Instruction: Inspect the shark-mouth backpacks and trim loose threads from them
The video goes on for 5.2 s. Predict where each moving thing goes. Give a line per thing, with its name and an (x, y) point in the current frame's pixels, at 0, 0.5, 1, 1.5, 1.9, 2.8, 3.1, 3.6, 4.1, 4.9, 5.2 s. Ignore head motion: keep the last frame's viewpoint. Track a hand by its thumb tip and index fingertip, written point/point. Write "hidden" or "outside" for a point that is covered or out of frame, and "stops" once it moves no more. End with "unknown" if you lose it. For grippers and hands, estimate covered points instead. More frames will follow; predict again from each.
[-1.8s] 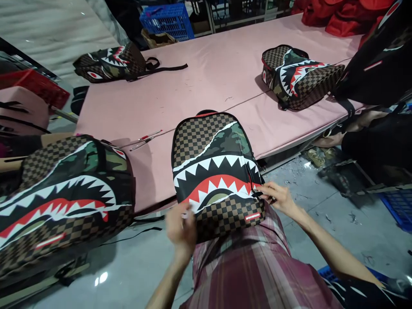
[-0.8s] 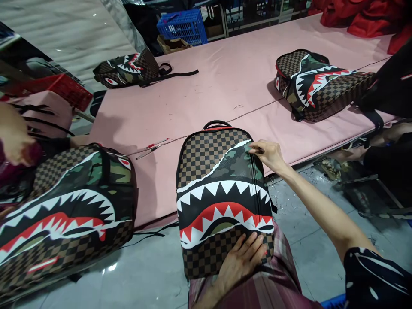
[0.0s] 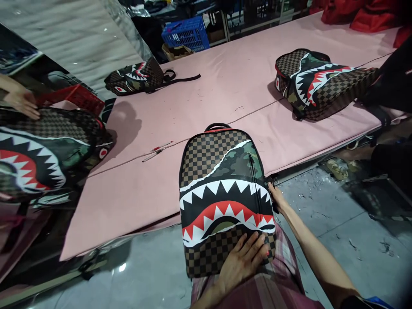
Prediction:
checkered shark-mouth backpack: (227, 202) (233, 202) (177, 245) (169, 259) (158, 260) (241, 174) (244, 176) (239, 186) (247, 183) (198, 248) (215, 256)
small black thread snips: (273, 183) (275, 167) (208, 201) (195, 210) (183, 219) (286, 144) (287, 145) (279, 155) (281, 157) (229, 207) (246, 229)
left hand: (258, 257)/(268, 248) (264, 275)/(271, 266) (172, 248)/(154, 255) (156, 254)/(157, 260) (36, 279)/(42, 286) (198, 195)/(199, 189) (198, 189)/(201, 184) (192, 156)/(193, 164) unknown
right hand: (267, 183)/(270, 194) (260, 173)/(257, 161) (201, 210)/(194, 197) (179, 242)/(150, 255) (173, 234)/(181, 225) (275, 146)/(279, 148) (277, 147)/(281, 150) (270, 155)/(275, 161) (271, 156)/(275, 161) (234, 213)/(222, 203) (239, 230)/(227, 217)

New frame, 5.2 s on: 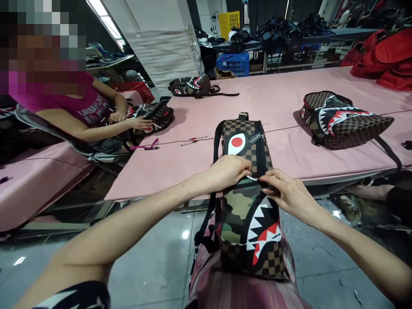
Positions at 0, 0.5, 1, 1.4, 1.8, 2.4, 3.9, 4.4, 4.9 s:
checkered shark-mouth backpack: (249, 199) (237, 201) (239, 196) (239, 191) (239, 189) (247, 190) (218, 194) (211, 199) (237, 185)
small black thread snips: (270, 191) (268, 203) (265, 217) (273, 216) (279, 216) (289, 216) (251, 167) (242, 165) (261, 163)
left hand: (248, 175)/(249, 178) (238, 187)/(237, 184) (237, 222)/(234, 203) (223, 219)/(225, 227) (221, 221)/(224, 230) (255, 224)/(256, 227) (178, 191)/(187, 201) unknown
right hand: (266, 190)/(258, 182) (242, 208)/(242, 203) (251, 217)/(253, 216) (249, 224)/(252, 232) (246, 227)/(249, 234) (273, 209)/(272, 210) (246, 168)/(244, 170) (234, 167)/(239, 171) (243, 168)/(250, 171)

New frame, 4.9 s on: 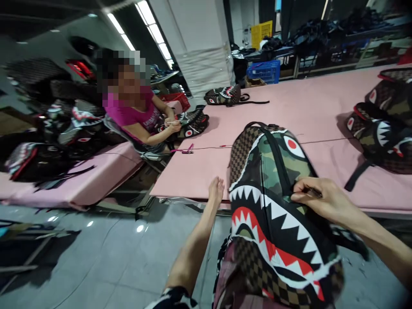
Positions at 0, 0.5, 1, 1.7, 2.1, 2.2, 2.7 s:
checkered shark-mouth backpack: (280, 215) (283, 223) (285, 231) (283, 220) (284, 217) (281, 217) (280, 217)
small black thread snips: (312, 193) (302, 205) (293, 216) hidden hidden hidden hidden
left hand: (216, 167)/(215, 168) (271, 193)/(286, 174) (280, 199)/(297, 184) (270, 230)/(272, 214) (272, 235)/(274, 224) (269, 225)/(271, 229) (263, 226)/(266, 228)
right hand: (289, 195)/(295, 199) (277, 203)/(270, 199) (275, 220)/(281, 223) (300, 236)/(299, 250) (298, 246)/(300, 258) (297, 252)/(300, 264) (292, 259)/(298, 274)

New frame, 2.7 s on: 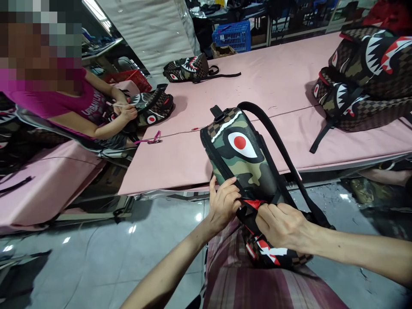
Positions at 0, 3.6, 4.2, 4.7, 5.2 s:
checkered shark-mouth backpack: (251, 185) (244, 132) (247, 127) (251, 121) (246, 117)
small black thread snips: hidden (314, 128) (365, 149) (311, 32) (313, 49)
right hand: (261, 217)/(266, 227) (307, 119)/(295, 120) (317, 132)/(340, 94) (292, 36)/(288, 30) (285, 54)/(279, 47)

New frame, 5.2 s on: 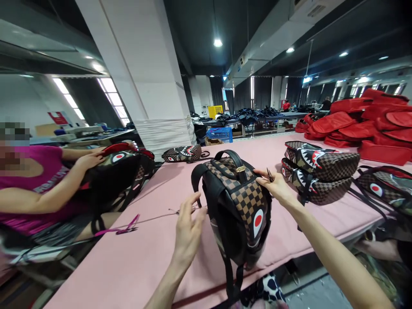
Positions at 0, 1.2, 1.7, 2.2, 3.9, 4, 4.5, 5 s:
checkered shark-mouth backpack: (236, 210) hidden hidden (228, 197) (238, 201) stops
clear pen with black tip: (180, 211) (180, 211) (173, 208) hidden (289, 190) (291, 190) (290, 190) (289, 182)
left hand: (205, 204)/(202, 194) (180, 206)/(177, 210) (178, 202)/(175, 205) unknown

